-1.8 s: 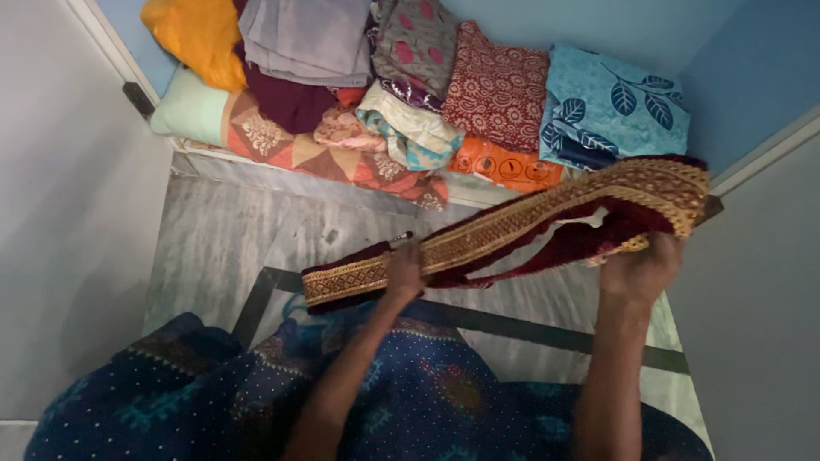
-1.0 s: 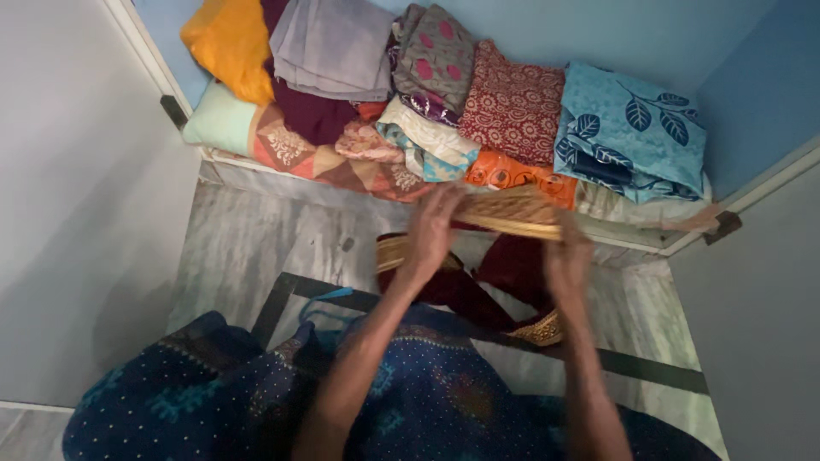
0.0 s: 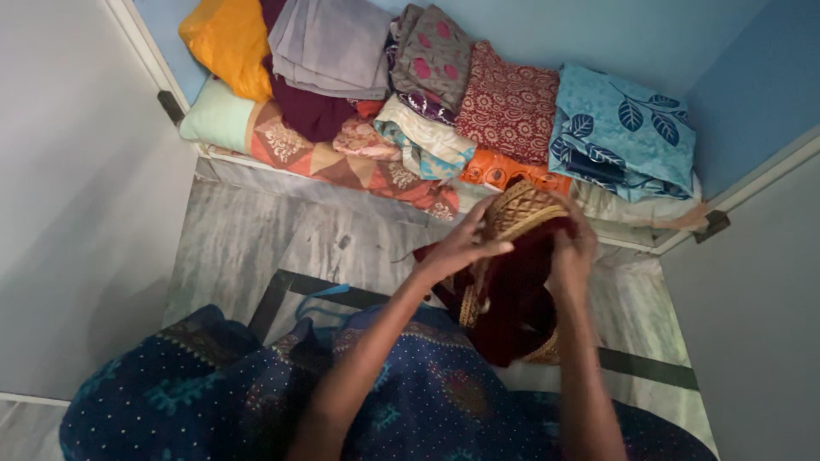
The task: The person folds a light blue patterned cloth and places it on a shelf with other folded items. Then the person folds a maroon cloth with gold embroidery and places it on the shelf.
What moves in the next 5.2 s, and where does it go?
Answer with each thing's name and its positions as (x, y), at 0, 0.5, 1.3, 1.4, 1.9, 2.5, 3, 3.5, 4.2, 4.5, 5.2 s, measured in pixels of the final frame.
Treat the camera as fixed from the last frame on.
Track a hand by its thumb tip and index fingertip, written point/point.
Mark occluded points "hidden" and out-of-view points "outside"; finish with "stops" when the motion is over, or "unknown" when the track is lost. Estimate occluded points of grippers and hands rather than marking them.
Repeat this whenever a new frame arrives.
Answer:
maroon cloth with gold embroidery: (515, 256) (523, 261) (499, 255) (508, 255) (506, 255) (503, 243) (478, 236) (471, 239) (498, 257) (497, 258) (496, 265)
left hand: (506, 248)/(497, 197) (501, 258)/(500, 228) (496, 222)/(484, 194) (484, 212)/(479, 183) (495, 236)/(495, 202) (478, 223)/(489, 212) (429, 181)/(435, 173) (469, 200)/(466, 191) (504, 237)/(504, 194) (504, 231)/(501, 204) (499, 223)/(501, 206)
right hand: (554, 230)/(552, 194) (595, 211)/(619, 193) (511, 224)/(516, 228) (527, 223)/(530, 215) (536, 232)/(538, 211) (525, 236)/(535, 205) (496, 230)/(494, 226) (493, 232)/(496, 220) (535, 222)/(536, 214) (535, 221)/(542, 214) (526, 229)/(549, 204)

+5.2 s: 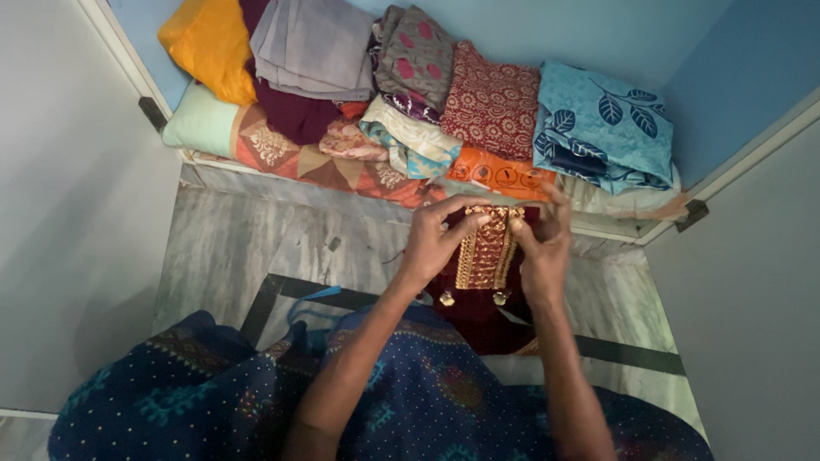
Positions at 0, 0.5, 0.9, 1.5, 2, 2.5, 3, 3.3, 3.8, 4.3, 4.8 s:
maroon cloth with gold embroidery: (484, 261) (483, 260) (477, 253) (486, 226) (501, 224) (494, 267) (498, 263) (487, 263) (486, 262) (486, 264) (502, 259)
left hand: (486, 219)/(487, 202) (492, 219)/(487, 193) (481, 210)/(464, 171) (482, 223)/(479, 205) (482, 221)/(478, 199) (462, 222)/(480, 194) (459, 211)/(479, 191) (490, 234)/(488, 196) (487, 234)/(486, 199) (494, 245)/(496, 200) (472, 227)/(478, 202)
right hand: (512, 224)/(533, 199) (507, 221)/(514, 208) (485, 236)/(488, 218) (491, 233)/(493, 210) (503, 228)/(508, 208) (514, 223)/(513, 213) (544, 214)/(524, 212) (515, 222)/(513, 204) (532, 229)/(519, 199) (506, 247)/(511, 216) (524, 241)/(536, 216)

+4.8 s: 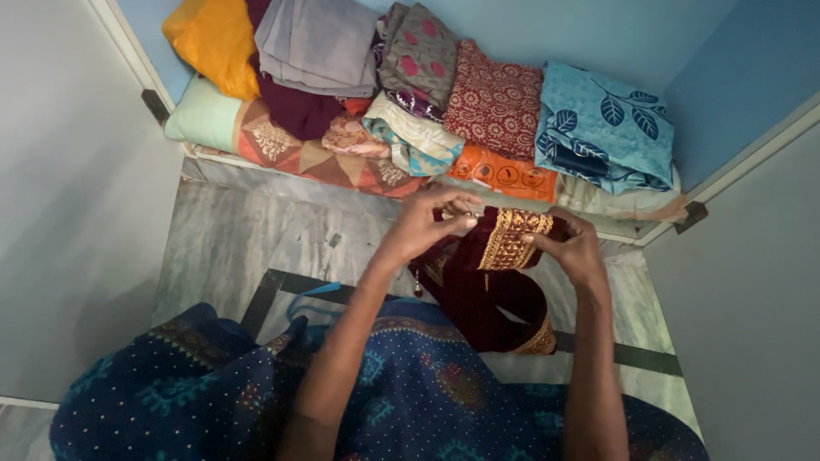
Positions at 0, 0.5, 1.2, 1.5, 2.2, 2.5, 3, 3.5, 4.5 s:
maroon cloth with gold embroidery: (502, 256) (508, 256) (515, 246) (510, 246) (505, 235) (505, 239) (509, 268) (517, 266) (494, 255)
left hand: (473, 224)/(480, 199) (469, 236)/(489, 200) (497, 259)/(500, 211) (488, 243)/(488, 219) (482, 226)/(476, 210) (477, 216)/(480, 197) (491, 227)/(500, 194) (483, 212)/(501, 191) (491, 232)/(486, 168)
right hand: (524, 238)/(537, 214) (530, 241)/(540, 226) (543, 222)/(553, 215) (538, 237)/(552, 200) (494, 245)/(514, 207) (492, 239)/(500, 219) (525, 220)/(515, 214) (539, 219)/(538, 214) (511, 227)/(515, 210)

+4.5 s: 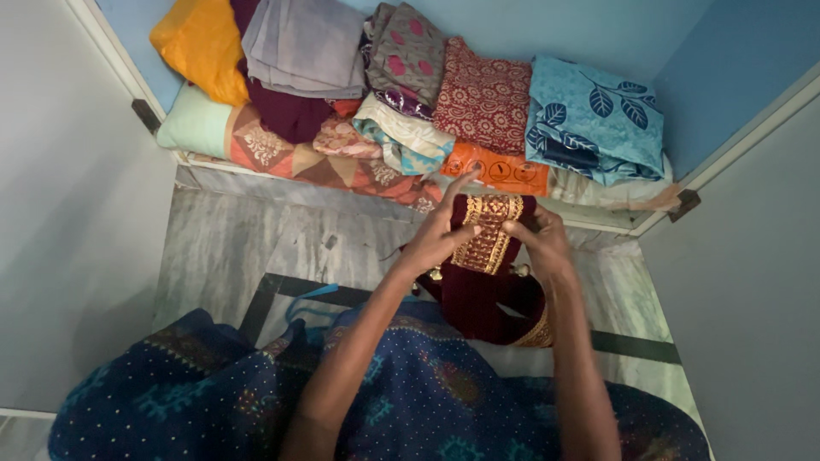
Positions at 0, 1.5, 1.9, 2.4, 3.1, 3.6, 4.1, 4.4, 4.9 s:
maroon cloth with gold embroidery: (487, 254) (526, 224) (530, 224) (516, 252) (506, 251) (485, 234) (495, 233) (507, 227) (520, 235)
left hand: (483, 231)/(476, 167) (487, 259)/(490, 236) (505, 265)/(494, 241) (491, 234)/(496, 231) (489, 240)/(503, 224) (481, 234)/(473, 186) (486, 236)/(477, 183) (490, 248)/(491, 203) (498, 251)/(489, 192)
right hand: (503, 226)/(507, 208) (538, 212)/(554, 193) (542, 208)/(551, 194) (532, 220)/(538, 198) (531, 216)/(516, 213) (549, 205)/(542, 198) (489, 242)/(489, 224) (503, 233)/(505, 216) (517, 234)/(529, 204)

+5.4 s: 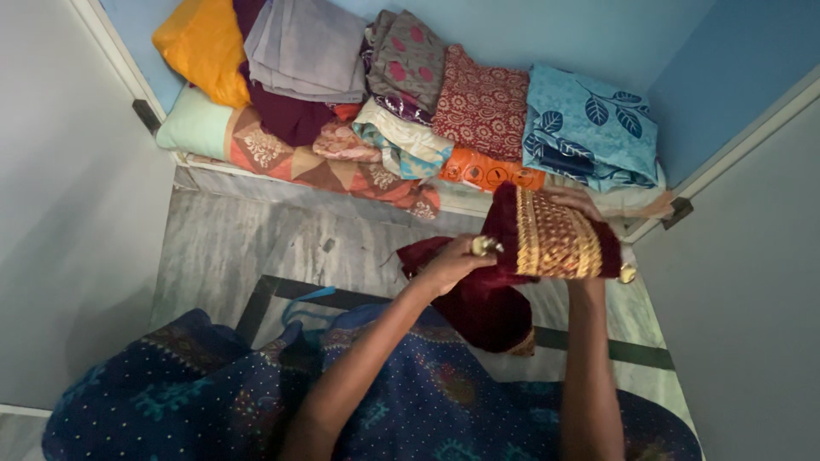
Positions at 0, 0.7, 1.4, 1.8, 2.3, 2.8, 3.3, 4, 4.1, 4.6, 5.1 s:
maroon cloth with gold embroidery: (532, 254) (545, 254) (524, 243) (507, 232) (543, 213) (537, 233) (528, 246) (504, 240) (500, 237) (492, 231) (469, 244)
left hand: (499, 260)/(502, 252) (477, 237)/(497, 251) (504, 247)/(501, 218) (496, 232)/(492, 197) (491, 253)/(491, 212) (500, 261)/(506, 251) (472, 216)/(507, 237) (490, 246)/(503, 218) (488, 246)/(496, 210) (475, 244)/(484, 202) (469, 205)/(458, 184)
right hand: (574, 218)/(554, 205) (593, 209)/(590, 199) (596, 202)/(582, 177) (522, 237)/(527, 210) (550, 219)/(568, 197) (558, 216)/(579, 193) (563, 216)/(562, 203) (540, 224)/(550, 190) (555, 214)/(569, 180) (516, 218)/(518, 209) (479, 238)/(490, 215)

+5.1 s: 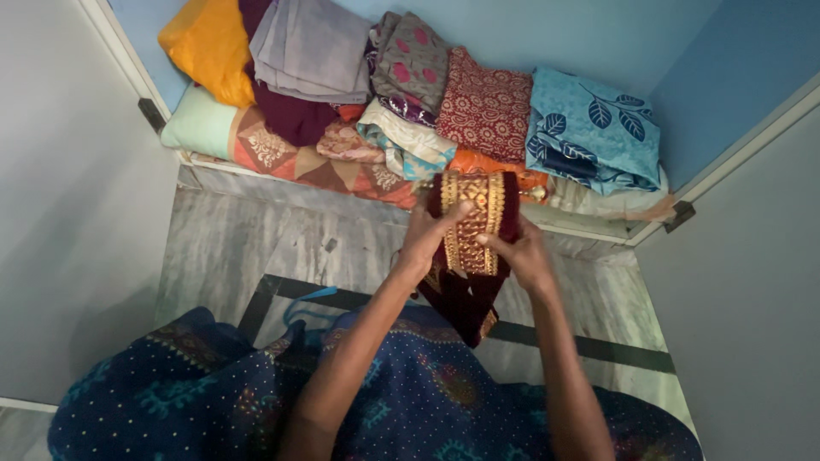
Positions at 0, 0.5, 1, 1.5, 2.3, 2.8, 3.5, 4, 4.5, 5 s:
maroon cloth with gold embroidery: (469, 243) (476, 252) (500, 241) (487, 234) (489, 213) (500, 217) (563, 196) (570, 206) (541, 239) (534, 244)
left hand: (470, 205)/(458, 184) (482, 217)/(484, 209) (499, 259)/(487, 195) (492, 241)/(476, 187) (483, 228)/(474, 188) (493, 237)/(480, 192) (500, 261)/(497, 251) (503, 253)/(495, 255) (496, 271)/(513, 229) (475, 253)/(508, 220)
right hand: (479, 238)/(489, 215) (497, 221)/(506, 205) (538, 209)/(535, 202) (494, 222)/(519, 193) (492, 227)/(504, 200) (495, 229)/(506, 208) (550, 210)/(570, 189) (550, 216)/(584, 190) (549, 220)/(566, 197) (571, 218)/(562, 199)

